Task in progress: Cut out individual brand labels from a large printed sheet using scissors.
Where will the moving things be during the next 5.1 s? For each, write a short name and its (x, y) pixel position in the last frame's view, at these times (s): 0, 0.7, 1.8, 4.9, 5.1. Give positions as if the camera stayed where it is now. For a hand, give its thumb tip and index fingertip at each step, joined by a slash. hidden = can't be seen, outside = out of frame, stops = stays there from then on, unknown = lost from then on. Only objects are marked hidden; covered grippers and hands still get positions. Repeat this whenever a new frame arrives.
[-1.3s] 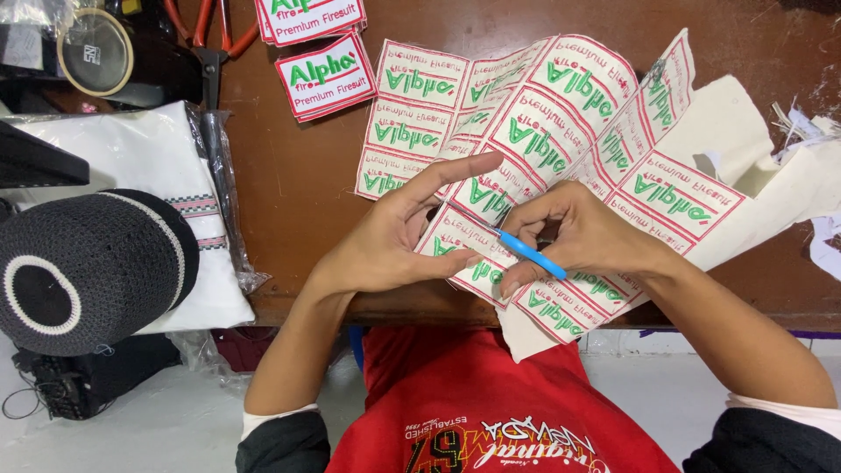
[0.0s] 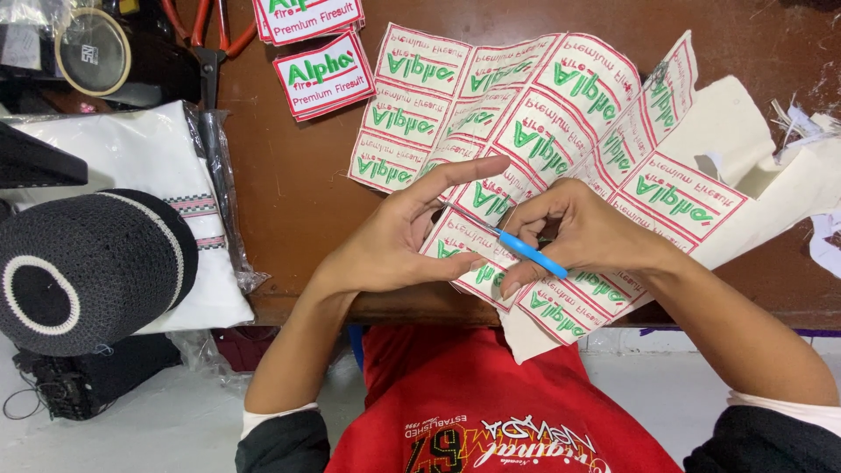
large printed sheet of Alpha labels: (578, 160) (578, 160) (578, 160) outside outside
small blue-handled scissors: (510, 242) (510, 242) (506, 239) hidden outside
single cream Alpha label: (470, 254) (472, 256) (475, 260) (530, 6) (527, 16)
left hand: (483, 260)/(496, 165) (485, 264)/(500, 166) (488, 267)/(503, 168) (534, 6)/outside (530, 10)/outside

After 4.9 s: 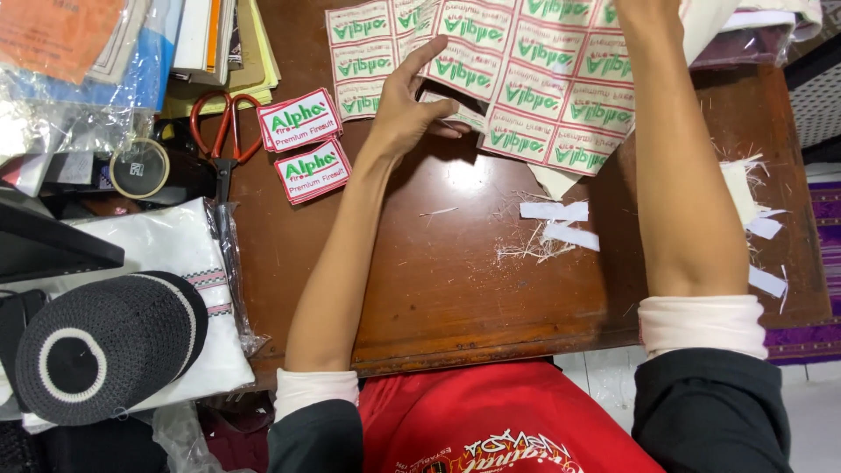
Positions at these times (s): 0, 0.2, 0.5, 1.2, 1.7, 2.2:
large printed sheet of Alpha labels: (526, 66) (525, 60) (531, 60) (523, 43) (440, 55) (440, 55)
small blue-handled scissors: hidden (677, 16) (704, 88) (588, 95) (520, 100) (488, 88)
single cream Alpha label: (453, 112) (454, 118) (443, 139) (427, 147) (378, 154) (381, 205)
left hand: (456, 111)/(446, 41) (455, 114)/(449, 40) (438, 138)/(431, 47) (432, 142)/(407, 89) (381, 156)/(335, 104) (383, 204)/(367, 153)

